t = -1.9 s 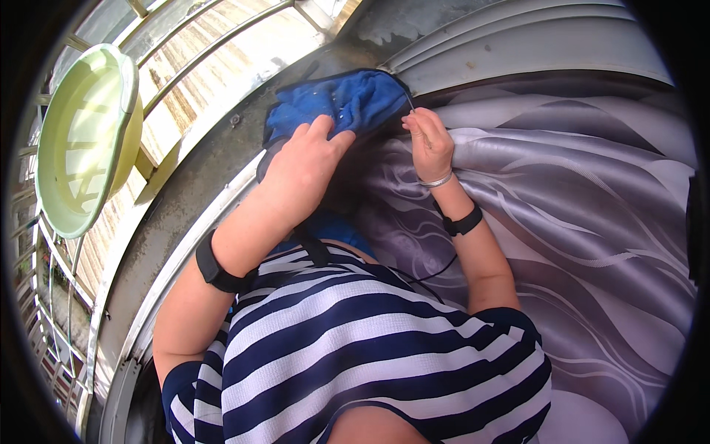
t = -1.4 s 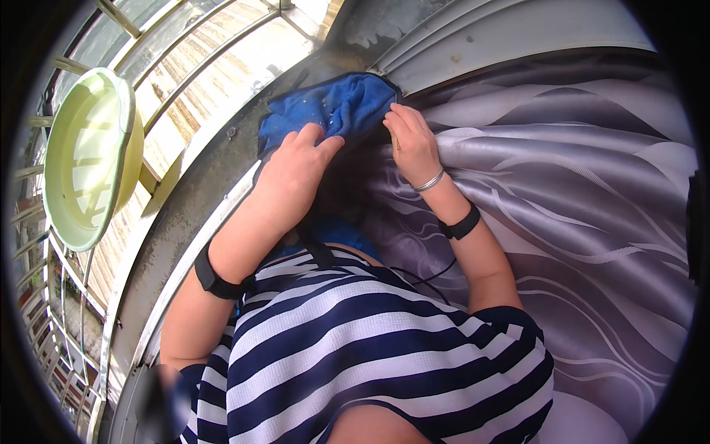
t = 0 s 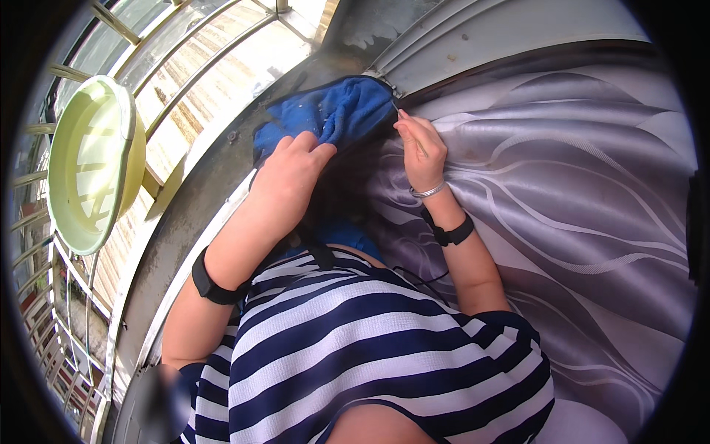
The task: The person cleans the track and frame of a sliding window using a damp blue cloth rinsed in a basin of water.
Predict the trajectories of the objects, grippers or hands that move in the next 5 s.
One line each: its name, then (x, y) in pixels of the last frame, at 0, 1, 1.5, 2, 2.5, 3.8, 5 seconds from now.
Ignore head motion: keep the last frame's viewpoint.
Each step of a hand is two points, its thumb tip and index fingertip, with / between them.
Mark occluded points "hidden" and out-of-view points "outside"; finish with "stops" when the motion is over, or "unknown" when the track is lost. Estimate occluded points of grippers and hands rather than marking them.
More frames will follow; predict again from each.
blue and grey cloth: (325, 113) (326, 111) (328, 110) (331, 111) (330, 111) (313, 121) (248, 183)
thin metal tool: (398, 112) (378, 135) (382, 138) (395, 117) (372, 135) (411, 97) (310, 159)
left hand: (302, 174)/(330, 150) (312, 169)/(333, 148) (312, 168)/(335, 149) (309, 170)/(334, 150) (312, 169)/(335, 150) (280, 177)/(302, 155) (213, 244)/(224, 228)
right hand: (400, 126)/(401, 121) (376, 122)/(379, 120) (379, 119)/(383, 114) (385, 124)/(391, 118) (374, 121)/(376, 118) (394, 96)/(395, 95) (292, 168)/(288, 175)

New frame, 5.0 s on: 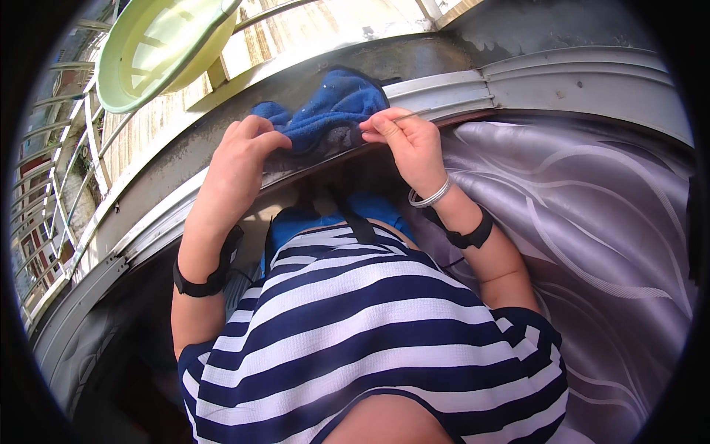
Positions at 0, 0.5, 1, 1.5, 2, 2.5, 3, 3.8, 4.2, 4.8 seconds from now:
blue and grey cloth: (326, 111) (304, 126) (232, 166) (230, 158) (195, 181) (248, 150) (193, 183) (178, 197) (264, 115) (205, 157)
thin metal tool: (397, 118) (441, 94) (301, 127) (366, 115) (229, 171) (361, 127) (219, 201) (168, 174) (315, 110) (205, 200)
left hand: (259, 154)/(280, 143) (263, 167)/(278, 159) (181, 207)/(187, 202) (204, 212)/(213, 204) (166, 230)/(173, 224) (245, 195)/(259, 184) (168, 231)/(179, 223) (151, 225)/(138, 212) (150, 246)/(143, 239) (146, 233)/(143, 227)
right hand: (377, 118)/(368, 123) (424, 92)/(418, 103) (279, 139)/(282, 147) (347, 110)/(347, 121) (216, 184)/(221, 187) (348, 132)/(353, 133) (208, 207)/(207, 205) (174, 176)/(163, 169) (326, 113)/(300, 104) (218, 202)/(207, 193)

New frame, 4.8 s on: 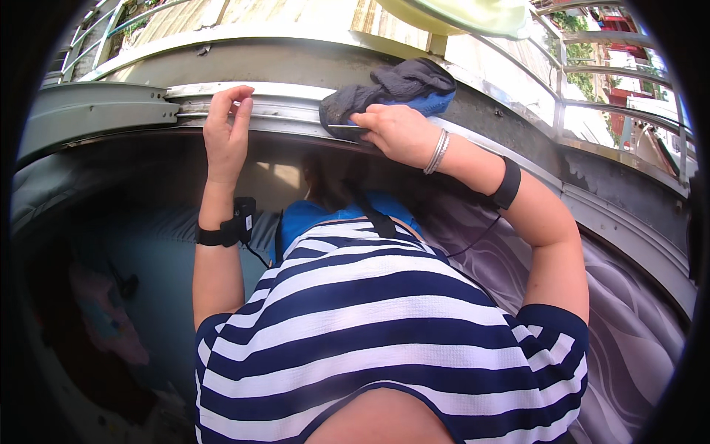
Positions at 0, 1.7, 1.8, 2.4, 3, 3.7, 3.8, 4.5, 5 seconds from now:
blue and grey cloth: (394, 93) (304, 59) (305, 58) (289, 83) (351, 72) (283, 90) (314, 76) (389, 81) (330, 69)
thin metal tool: (353, 125) (256, 106) (256, 106) (282, 70) (388, 119) (277, 64) (325, 75) (417, 151) (284, 125)
left hand: (249, 100)/(251, 91) (182, 165)/(180, 160) (181, 168)/(179, 162) (193, 143)/(193, 138) (216, 116)/(212, 107) (211, 119)/(208, 107) (211, 118)/(209, 107) (202, 121)/(201, 112) (164, 110)/(137, 127)
right hand: (368, 138)/(358, 121) (244, 108)/(230, 100) (244, 108)/(228, 100) (279, 72)/(281, 58) (388, 116)/(379, 104) (266, 87)/(270, 70) (330, 99)/(324, 81) (417, 159)/(407, 152) (284, 127)/(276, 125)

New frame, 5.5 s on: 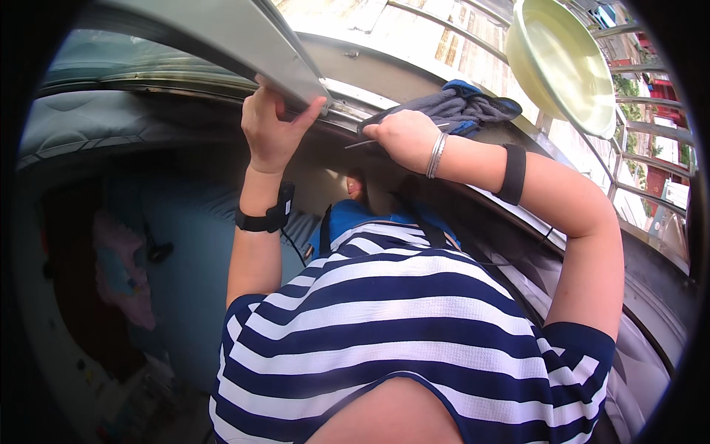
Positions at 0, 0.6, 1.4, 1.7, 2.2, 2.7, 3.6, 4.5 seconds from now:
blue and grey cloth: (455, 109) (430, 100) (474, 105) (585, 90) (601, 69) (553, 69) (545, 62) (566, 39)
thin metal tool: (383, 138) (356, 124) (519, 86) (644, 101) (661, 90) (580, 51) (567, 87) hidden
left hand: (319, 101)/(288, 84) (259, 127)/(262, 129) (405, 140)/(397, 128) (475, 125)/(476, 77) (485, 133)/(492, 100) (458, 142)/(458, 112) (474, 167)/(479, 148) (470, 112)/(471, 88)
right hand: (386, 140)/(374, 134) (363, 124)/(338, 115) (507, 102)/(490, 90) (652, 86)/(638, 59) unknown

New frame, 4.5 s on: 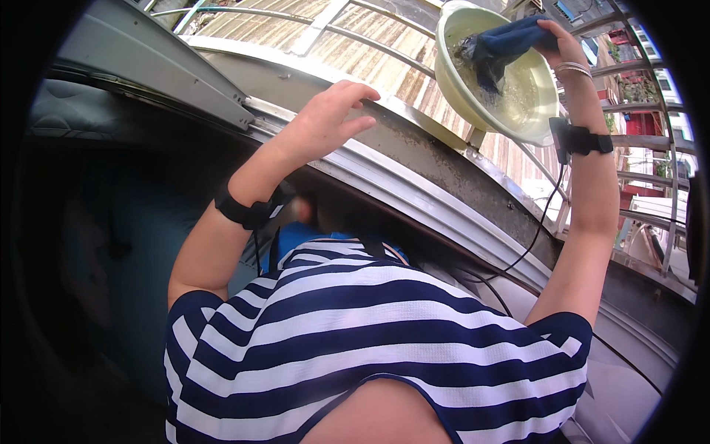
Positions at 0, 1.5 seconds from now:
left hand: (370, 121)/(374, 99) (495, 1)/(521, 27)
right hand: (538, 19)/(533, 20) (574, 5)/outside

